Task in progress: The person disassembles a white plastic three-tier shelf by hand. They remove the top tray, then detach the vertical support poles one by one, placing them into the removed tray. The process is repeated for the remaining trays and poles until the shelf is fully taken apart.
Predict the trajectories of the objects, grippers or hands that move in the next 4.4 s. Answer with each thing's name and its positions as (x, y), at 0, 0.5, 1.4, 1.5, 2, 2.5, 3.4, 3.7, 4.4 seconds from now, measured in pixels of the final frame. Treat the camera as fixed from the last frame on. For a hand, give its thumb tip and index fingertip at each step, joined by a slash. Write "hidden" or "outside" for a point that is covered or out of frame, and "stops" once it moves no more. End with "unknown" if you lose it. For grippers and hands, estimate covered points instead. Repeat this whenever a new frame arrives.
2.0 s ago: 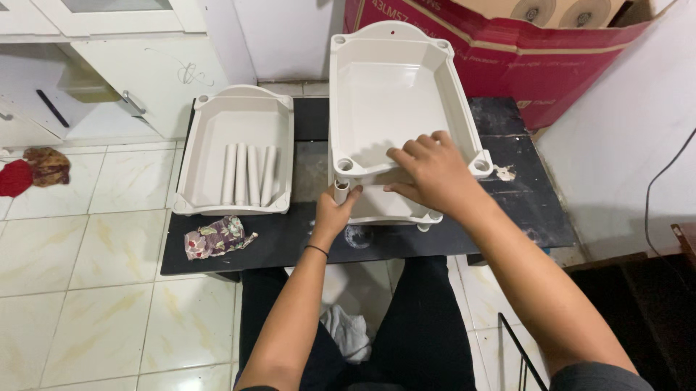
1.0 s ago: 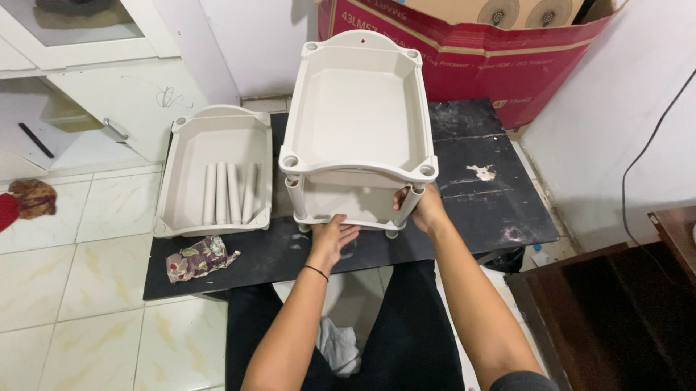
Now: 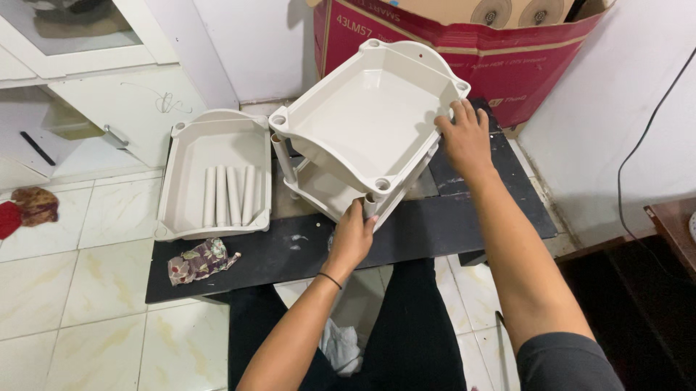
white plastic shelf tray: (370, 114) (384, 116) (374, 127) (370, 128) (359, 119) (358, 119) (355, 124) (350, 127) (356, 123)
white plastic base tray with feet: (332, 191) (370, 189) (351, 195) stops
white plastic support pole: hidden hidden (439, 201) (434, 206) (414, 220) hidden hidden hidden (422, 201)
white plastic support pole: (369, 209) (307, 187) (302, 178) stops
left hand: (375, 215)/(364, 196) (315, 193)/(306, 188) (429, 216)/(428, 196) (444, 208)/(445, 180) (445, 200)/(438, 165) (448, 200)/(427, 177) (448, 200)/(430, 178) (448, 196)/(427, 175) (419, 206)/(410, 180)
right hand: (445, 130)/(438, 119) (425, 166)/(422, 155) (430, 202)/(431, 196) (424, 204)/(422, 208) (406, 195)/(403, 194) (407, 190)/(408, 192) (407, 195)/(407, 194) (409, 189)/(410, 194) (405, 195)/(406, 193)

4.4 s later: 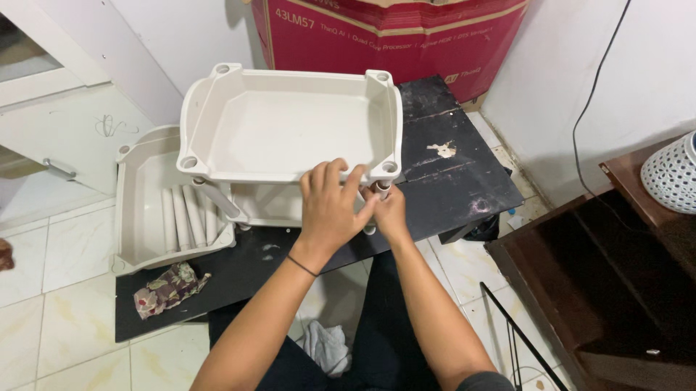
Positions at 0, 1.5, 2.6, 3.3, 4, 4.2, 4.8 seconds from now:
white plastic shelf tray: (294, 125) (343, 109) (310, 107) stops
white plastic base tray with feet: (277, 204) (336, 207) (293, 215) stops
white plastic support pole: (380, 193) (319, 205) (261, 211) stops
left hand: (371, 201)/(357, 175) (340, 197)/(335, 201) (370, 188)/(369, 161) (386, 176)/(385, 157) (386, 174)/(382, 163) (391, 177)/(385, 165) (388, 182)/(386, 147)
right hand: (364, 189)/(365, 187) (375, 165)/(433, 156) (368, 178)/(364, 168) (364, 173)/(365, 177) (358, 176)/(377, 168) (358, 176)/(373, 170) (371, 191)/(369, 168)

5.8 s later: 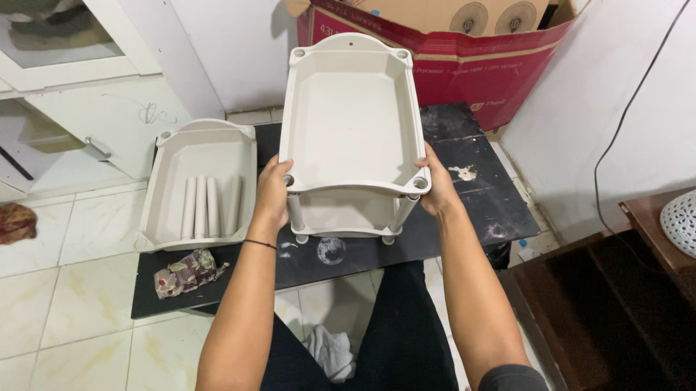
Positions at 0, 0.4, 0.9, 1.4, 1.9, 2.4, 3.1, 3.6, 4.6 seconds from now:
white plastic shelf tray: (352, 117) (353, 102) (319, 87) (232, 105) (176, 145) (199, 175) (194, 171) (200, 175) (200, 175)
white plastic base tray with feet: (348, 210) (348, 210) (348, 210) (348, 210) (348, 210) (348, 210) (348, 210) (330, 172) (320, 179)
white plastic support pole: (403, 213) (403, 213) (403, 213) (403, 213) (403, 213) (403, 213) (403, 213) (403, 213) (392, 205)
white plastic support pole: (295, 211) (295, 211) (295, 211) (295, 211) (295, 211) (295, 211) (295, 211) (301, 209) (281, 220)
left hand: (287, 164)/(295, 150) (285, 153)/(292, 141) (260, 164)/(257, 141) (170, 175)/(177, 161) (105, 204)/(109, 200) (149, 223)/(135, 215) (165, 198)/(143, 186) (311, 225)/(314, 207) (296, 236)/(295, 229)
right hand: (417, 164)/(411, 136) (423, 148)/(414, 124) (395, 147)/(388, 127) (304, 140)/(302, 126) (226, 192)/(254, 156) (230, 216)/(258, 188) (242, 231)/(256, 198) (356, 230)/(360, 213) (386, 211)/(407, 202)

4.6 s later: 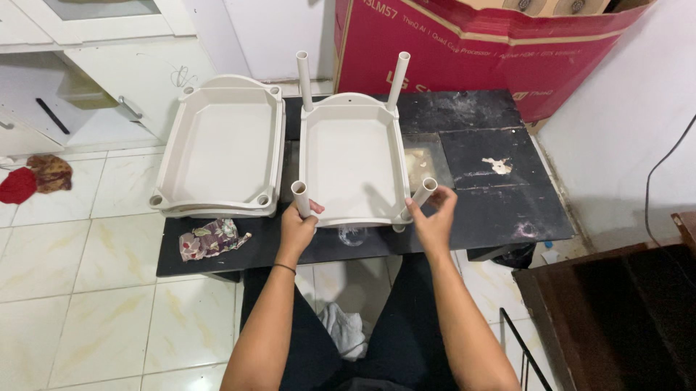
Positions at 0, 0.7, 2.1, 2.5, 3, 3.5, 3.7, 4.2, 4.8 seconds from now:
white plastic support pole: (420, 197) (406, 206) (408, 210) (408, 212) (414, 202) (374, 197) (365, 193) (272, 158) (191, 159)
left hand: (315, 219)/(315, 211) (380, 225)/(376, 223) (385, 234)/(374, 232) (385, 234)/(377, 231) (387, 235)/(378, 234) (372, 204)/(372, 190) (370, 204)/(365, 184) (297, 168)/(285, 146) (217, 181)/(204, 160)
right hand: (412, 202)/(435, 195) (384, 210)/(392, 219) (386, 227)/(399, 223) (398, 230)/(397, 214) (398, 218)/(407, 207) (373, 221)/(379, 198) (365, 219)/(373, 192) (314, 201)/(312, 174) (229, 198)/(229, 179)

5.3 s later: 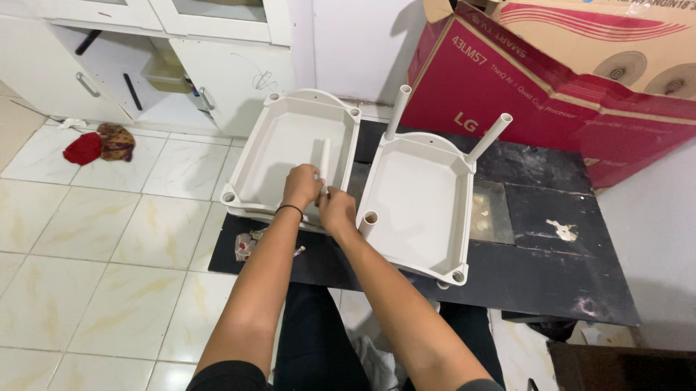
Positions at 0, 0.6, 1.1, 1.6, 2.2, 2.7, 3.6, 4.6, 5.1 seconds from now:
white plastic base tray with feet: (420, 204) (418, 203) (432, 196) (444, 197) (443, 196) (442, 199) stops
white plastic support pole: (324, 168) (327, 173) (303, 176) stops
white plastic support pole: (367, 227) (367, 227) (398, 230) (396, 224) (403, 228) (403, 229) (406, 216) (332, 168) (315, 169)
left hand: (323, 182)/(317, 173) (336, 196)/(347, 186) (395, 243)/(397, 224) (392, 246)/(388, 229) (387, 246)/(387, 226) (393, 251)/(391, 233) (389, 248)/(389, 227) (330, 206)/(320, 196) (313, 199)/(307, 198)
right hand: (324, 193)/(322, 199) (370, 253)/(383, 263) (427, 257)/(436, 255) (422, 247)/(431, 240) (383, 215)/(387, 216) (382, 226)/(391, 231) (396, 220)/(406, 203) (329, 175)/(330, 175) (332, 181)/(328, 173)

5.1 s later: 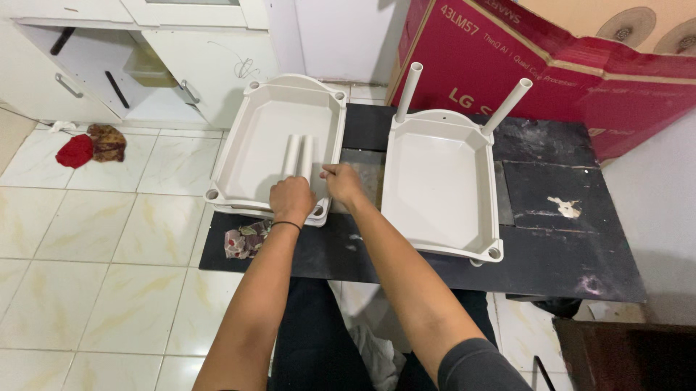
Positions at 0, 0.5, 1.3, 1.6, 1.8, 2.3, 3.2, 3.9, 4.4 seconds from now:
white plastic base tray with feet: (442, 185) (441, 186) (465, 187) (464, 185) (459, 188) (447, 192) (410, 173) (411, 181) (408, 179)
white plastic support pole: (409, 91) (409, 91) (409, 91) (409, 91) (409, 91) (409, 91) (471, 224) (474, 230) (475, 228)
left hand: (308, 193)/(302, 192) (345, 177)/(338, 179) (357, 204)/(359, 185) (377, 199)/(378, 181) (376, 210)/(379, 204) (376, 217)/(386, 205) (409, 246)/(408, 237) (449, 254)/(435, 250) (448, 252)/(418, 238)
right hand: (327, 171)/(323, 163) (380, 213)/(391, 198) (474, 245)/(472, 239) (478, 246)/(474, 238) (482, 246)/(474, 235) (458, 242)/(466, 215) (446, 249)/(453, 222) (455, 217)/(458, 229) (463, 235)/(463, 219)

